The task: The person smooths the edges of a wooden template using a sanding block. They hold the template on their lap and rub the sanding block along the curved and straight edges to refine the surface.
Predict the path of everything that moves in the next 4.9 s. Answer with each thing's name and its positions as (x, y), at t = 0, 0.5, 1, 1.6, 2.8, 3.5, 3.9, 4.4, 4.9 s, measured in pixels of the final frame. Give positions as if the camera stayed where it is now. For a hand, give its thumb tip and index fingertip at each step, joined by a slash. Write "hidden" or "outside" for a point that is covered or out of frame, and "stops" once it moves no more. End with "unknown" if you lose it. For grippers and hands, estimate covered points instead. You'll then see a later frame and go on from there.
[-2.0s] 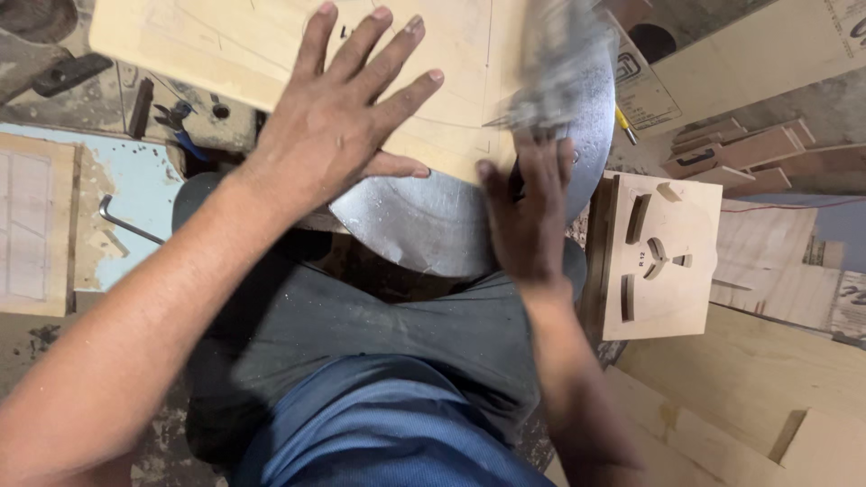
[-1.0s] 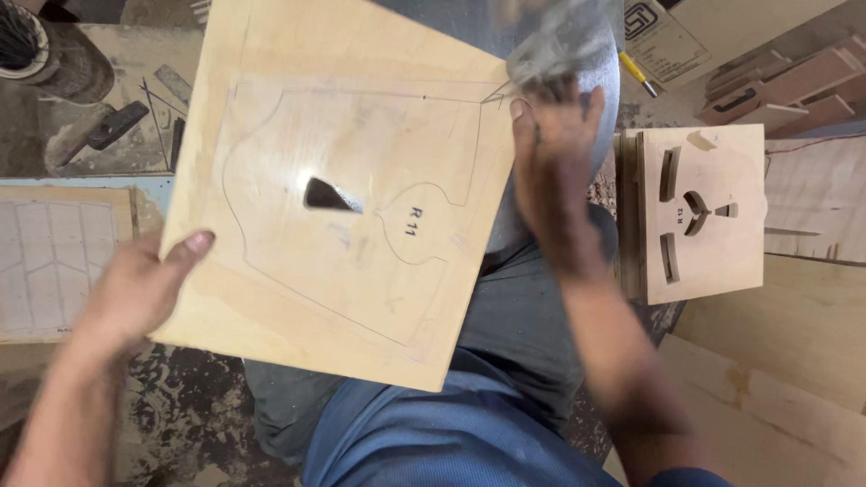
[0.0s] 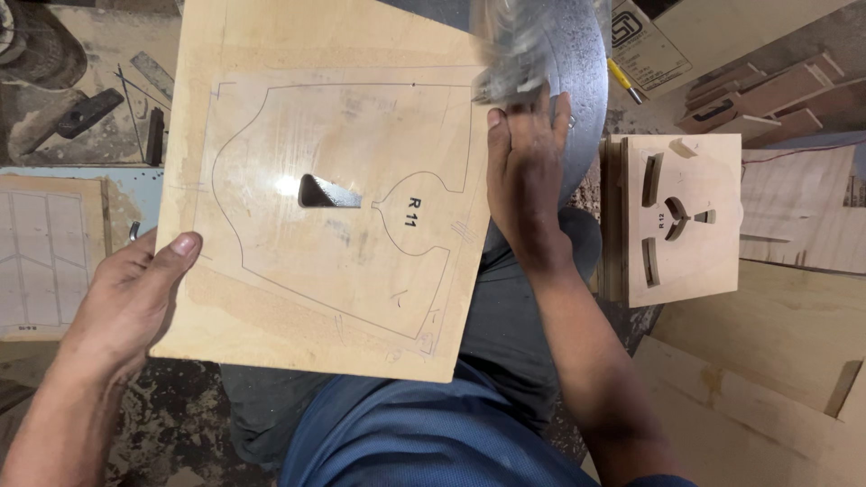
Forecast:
plywood template board marked R 11: (333, 192) (330, 188) (328, 182) (327, 179) (325, 167) (325, 159) (327, 159) (321, 149) (321, 145)
left hand: (191, 238)/(203, 231) (190, 239)/(204, 230) (188, 236)/(202, 229) (184, 232)/(202, 227) (185, 225)/(206, 222) (186, 221)/(210, 217) (187, 219)/(209, 219) (181, 215)/(205, 214) (181, 210)/(205, 211)
right hand: (497, 115)/(498, 124) (493, 109)/(489, 111) (494, 98)/(498, 68) (489, 95)/(506, 55) (493, 77)/(500, 20) (488, 71)/(501, 23) (489, 62)/(524, 22) (482, 79)/(530, 10) (491, 49)/(518, 4)

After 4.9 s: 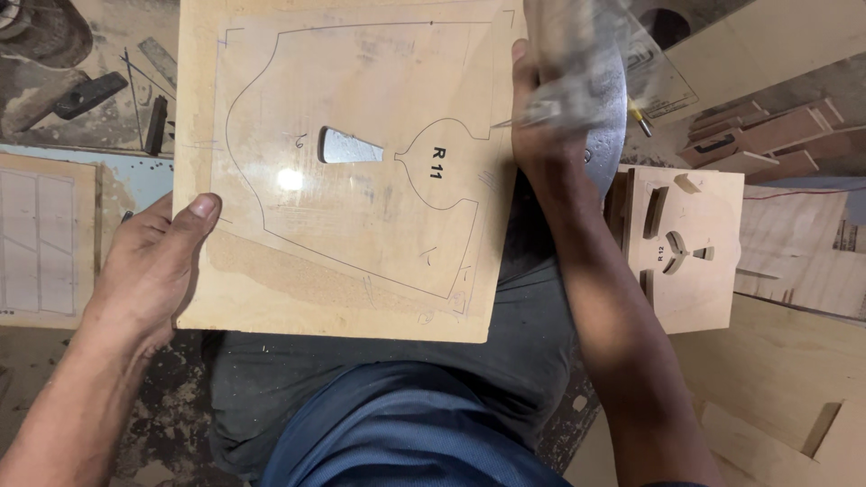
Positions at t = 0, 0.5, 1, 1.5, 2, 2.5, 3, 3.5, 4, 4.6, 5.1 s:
plywood template board marked R 11: (352, 146) (353, 139) (361, 160) (435, 200) (499, 234) (503, 234) (504, 234) (540, 218) (567, 189) (577, 171) (570, 194)
left hand: (208, 199)/(229, 201) (208, 193)/(225, 198) (342, 52)/(328, 4) unknown
right hand: (526, 66)/(560, 25) (526, 59)/(531, 64) (526, 51)/(543, 22) (629, 134)/(661, 83) (597, 316)/(628, 285) (609, 309)/(635, 277) (615, 300)/(640, 269) (663, 233)/(680, 200) (699, 153)/(703, 118) (708, 101)/(705, 71) (701, 163)/(706, 125)

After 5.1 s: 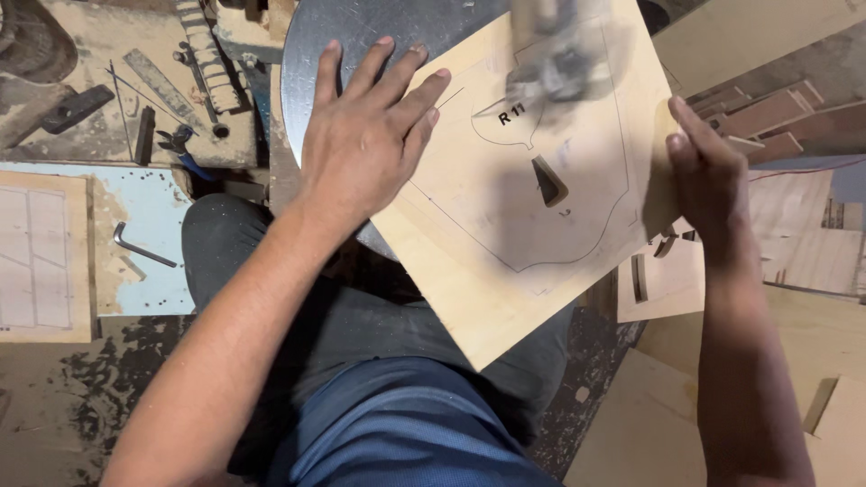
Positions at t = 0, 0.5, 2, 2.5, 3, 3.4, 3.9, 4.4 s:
plywood template board marked R 11: (545, 177) (531, 194) (487, 208) (467, 211) (456, 202) (444, 195) (444, 191) (435, 185)
left hand: (432, 113)/(440, 77) (427, 107)/(426, 70) (438, 77)/(453, 30) (455, 68)/(475, 26) (452, 48)/(457, 6) (460, 42)/(445, 35) (469, 34)/(448, 38) (478, 24)/(458, 28)
right hand: (677, 140)/(680, 102) (656, 190)/(666, 152) (593, 289)/(619, 255) (549, 322)/(584, 289) (611, 250)/(631, 214) (601, 197)/(592, 168) (599, 198)/(597, 170) (589, 221)/(587, 182)

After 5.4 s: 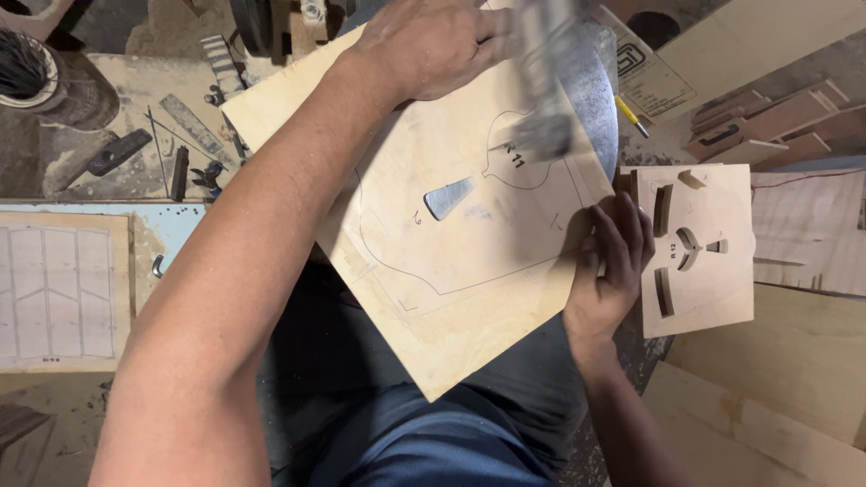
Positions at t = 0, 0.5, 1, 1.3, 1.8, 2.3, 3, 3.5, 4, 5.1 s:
plywood template board marked R 11: (449, 198) (454, 200) (454, 189) (459, 185) (485, 181) (500, 173) (496, 169) (472, 173) (454, 151) (450, 125)
left hand: (511, 43)/(505, 33) (507, 46)/(499, 40) (512, 29)/(512, 10) (492, 20)/outside (469, 60)/outside (450, 75)/(417, 6) (450, 64)/(420, 4) (477, 53)/(447, 25) (396, 134)/(350, 58) (351, 212)/(323, 154)
right hand: (588, 248)/(595, 212) (597, 240)/(603, 210) (598, 228)/(609, 197) (613, 203)/(616, 168) (638, 118)/(633, 94) (629, 52)/(618, 31) (632, 55)/(626, 34) (582, 109)/(579, 80) (575, 192)/(595, 133) (569, 17)/(585, 19)

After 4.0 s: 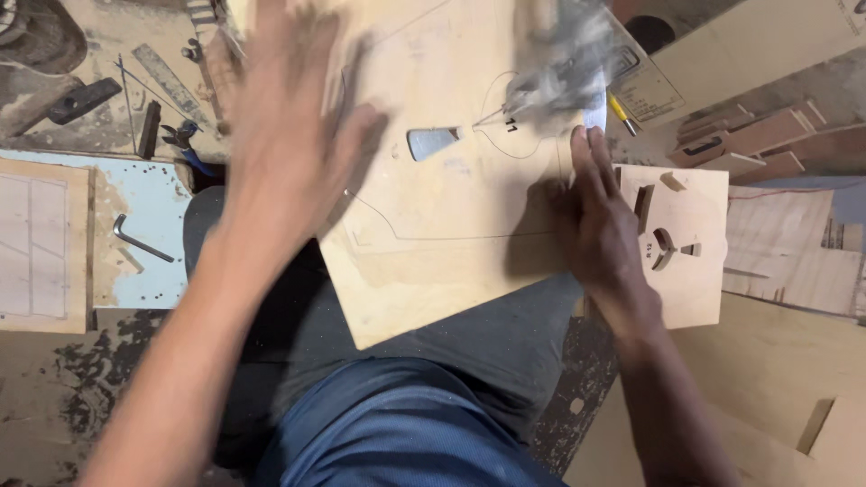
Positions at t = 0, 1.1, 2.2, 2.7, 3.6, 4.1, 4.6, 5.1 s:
plywood template board marked R 11: (436, 142) (433, 115) (437, 89) (454, 91) (430, 77) (419, 72) (415, 75) (418, 66)
left hand: (372, 121)/(324, 35) (322, 200)/(295, 137) (314, 105)/(274, 51) (292, 16)/outside (375, 135)/(376, 96) (409, 169)/(389, 118) (442, 185)/(419, 137) (446, 177)/(427, 135)
right hand: (558, 192)/(581, 133) (563, 10)/(579, 13) (589, 157)/(622, 127) (574, 224)/(615, 195) (596, 119)/(613, 90) (593, 51)/(597, 22) outside/(596, 8) unknown

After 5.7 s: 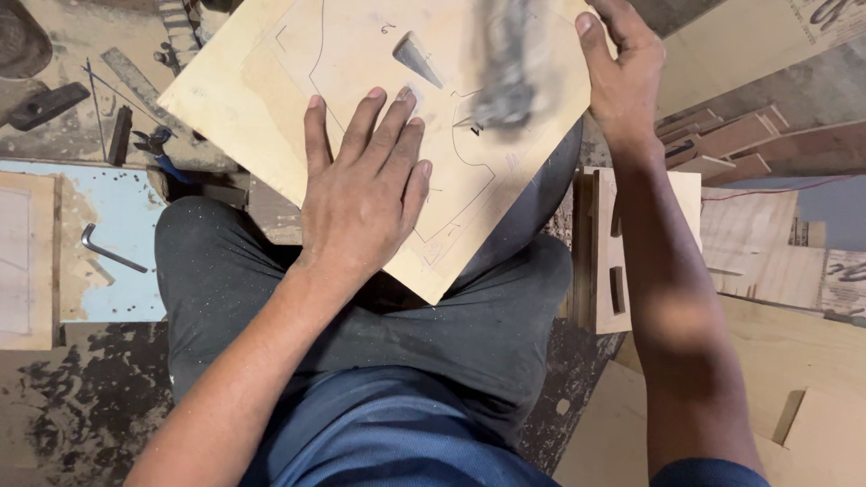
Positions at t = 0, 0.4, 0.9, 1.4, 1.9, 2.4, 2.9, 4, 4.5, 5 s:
plywood template board marked R 11: (418, 61) (421, 54) (432, 50) (447, 40) (454, 36) (468, 32) (491, 29) (523, 71) (528, 81) (524, 70)
left hand: (424, 164)/(413, 127) (416, 152)/(406, 116) (411, 134)/(407, 98) (410, 144)/(391, 100) (418, 172)/(406, 128) (404, 139)/(393, 94) (384, 98)/(378, 47) (375, 10)/(364, 25) unknown
right hand: (585, 19)/outside (591, 27)/(592, 2) (596, 52)/(605, 25) (600, 62)/(609, 26) (608, 84)/(622, 41) (612, 128)/(629, 84) (605, 167)/(627, 131) (556, 247)/(588, 216) (540, 263)/(573, 234) (568, 225)/(604, 197)

